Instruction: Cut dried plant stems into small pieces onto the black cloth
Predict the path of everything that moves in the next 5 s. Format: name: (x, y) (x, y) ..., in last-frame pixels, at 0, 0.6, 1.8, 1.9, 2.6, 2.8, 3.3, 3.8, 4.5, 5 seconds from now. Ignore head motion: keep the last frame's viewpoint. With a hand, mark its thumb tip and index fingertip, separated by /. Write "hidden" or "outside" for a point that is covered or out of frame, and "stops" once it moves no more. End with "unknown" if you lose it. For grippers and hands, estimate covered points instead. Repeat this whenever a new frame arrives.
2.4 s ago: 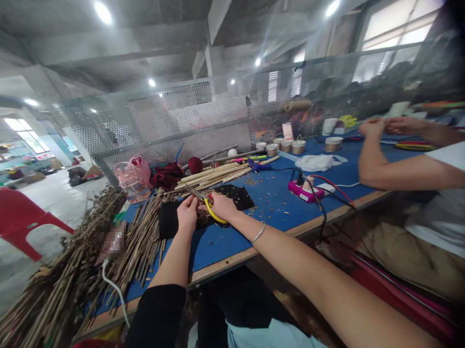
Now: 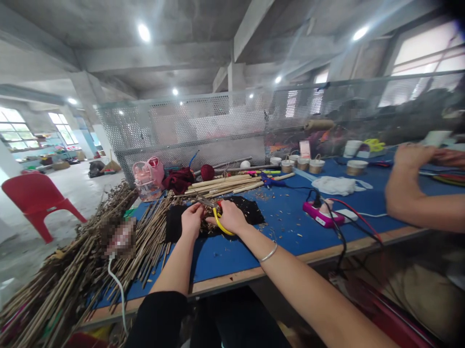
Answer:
yellow and red handled scissors: (215, 211) (215, 212) (213, 214) (212, 213) (215, 210) (213, 211) (213, 212) (213, 213) (234, 202) (242, 205)
left hand: (205, 205)/(204, 203) (205, 204)/(206, 205) (203, 205)/(206, 206) (203, 205)/(205, 206) (205, 203)/(206, 204) (204, 204)/(207, 205) (204, 206)/(206, 207) (202, 206)/(205, 208) (184, 209)/(175, 212) (185, 214)/(178, 220)
right hand: (209, 219)/(221, 208) (209, 218)/(220, 211) (206, 220)/(218, 210) (206, 220)/(218, 211) (208, 216)/(221, 209) (207, 221)/(220, 208) (205, 222)/(218, 209) (206, 221)/(218, 213) (227, 208)/(235, 211) (243, 212)/(242, 213)

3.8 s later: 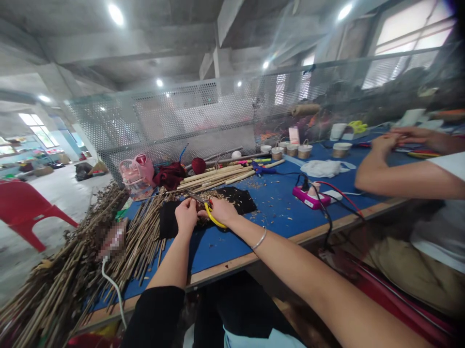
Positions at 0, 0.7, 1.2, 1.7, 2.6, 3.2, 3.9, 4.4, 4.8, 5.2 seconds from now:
yellow and red handled scissors: (206, 206) (226, 193) (234, 195) (235, 196) (235, 198) (233, 197) (233, 199) stops
black cloth: (207, 212) (203, 209) (210, 207) (217, 200) stops
bunch of thin dried stems: hidden hidden hidden (178, 191) (178, 191) (178, 191) (178, 191) (178, 191) (178, 191) (181, 205)
long thick dried stem: hidden hidden hidden hidden (161, 213) (168, 222) (170, 230) (160, 237) (167, 240) (168, 240)
left hand: (194, 200)/(198, 202) (176, 205)/(168, 209) (179, 209)/(172, 217) (206, 201)/(202, 205) (163, 215)/(162, 214) (178, 212)/(173, 221) (173, 216)/(174, 219) (167, 235)/(164, 234) (170, 227)/(172, 230) (182, 221)/(179, 214)
right hand: (200, 214)/(211, 206) (219, 200)/(228, 202) (234, 202)/(234, 204) (235, 201)/(234, 205) (234, 203)/(233, 206) (232, 202)/(233, 206) (231, 205)/(233, 207) (231, 207)/(233, 208) (230, 209)/(232, 209) (229, 211)/(231, 209)

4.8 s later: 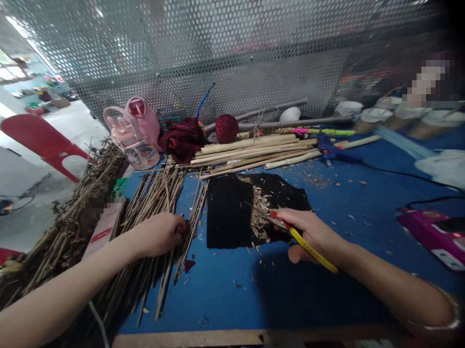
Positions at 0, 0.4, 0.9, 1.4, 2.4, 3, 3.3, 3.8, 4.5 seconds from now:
yellow and red handled scissors: (288, 229) (288, 228) (286, 230) (291, 218) (311, 219) (304, 219) (300, 219) (292, 221) (288, 223)
black cloth: (254, 212) (254, 212) (254, 212) (254, 212) (257, 211) (258, 213) (254, 215) (233, 213) (228, 215)
bunch of thin dried stems: (194, 213) (193, 212) (184, 211) (201, 217) (243, 198) (238, 197) (198, 197) (154, 205) (190, 219)
left hand: (175, 234)/(179, 236) (194, 223)/(190, 208) (187, 207)/(188, 199) (208, 203)/(206, 205) (251, 203)/(240, 205) (244, 199)/(238, 209) (207, 196)/(202, 207) (163, 205)/(159, 214) (179, 200)/(172, 188)
right hand: (290, 260)/(280, 232) (287, 262)/(278, 232) (284, 263)/(278, 231) (278, 236)/(286, 225) (305, 238)/(294, 222) (294, 236)/(292, 223) (291, 237)/(293, 225) (280, 237)/(288, 228) (278, 242)/(285, 230)

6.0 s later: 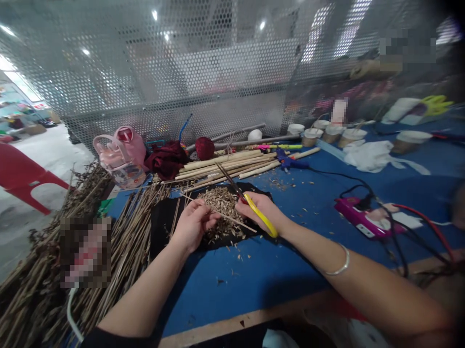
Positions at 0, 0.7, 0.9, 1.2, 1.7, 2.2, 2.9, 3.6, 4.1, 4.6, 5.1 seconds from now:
yellow and red handled scissors: (245, 196) (244, 202) (251, 200) (250, 200) (239, 208) (259, 188) (254, 192) (240, 206) (237, 210) stops
bunch of thin dried stems: (217, 214) (209, 214) (217, 232) (205, 214) (220, 230) (232, 227) (239, 241) (227, 231) (222, 225) (220, 226) (217, 224)
left hand: (213, 207)/(207, 206) (217, 211)/(218, 220) (234, 240)/(231, 244) (217, 214)/(216, 206) (220, 221)/(225, 222) (233, 231)/(231, 246) (252, 248)/(250, 263) (232, 219)/(228, 210) (234, 221)/(229, 217) (230, 221)/(228, 219) (227, 219)/(224, 218)
right hand: (235, 206)/(244, 212) (232, 228)/(237, 219) (236, 221)/(241, 211) (236, 227)/(240, 216) (236, 235)/(238, 224) (244, 195)/(244, 202) (234, 215)/(240, 205) (231, 222)/(236, 204) unknown

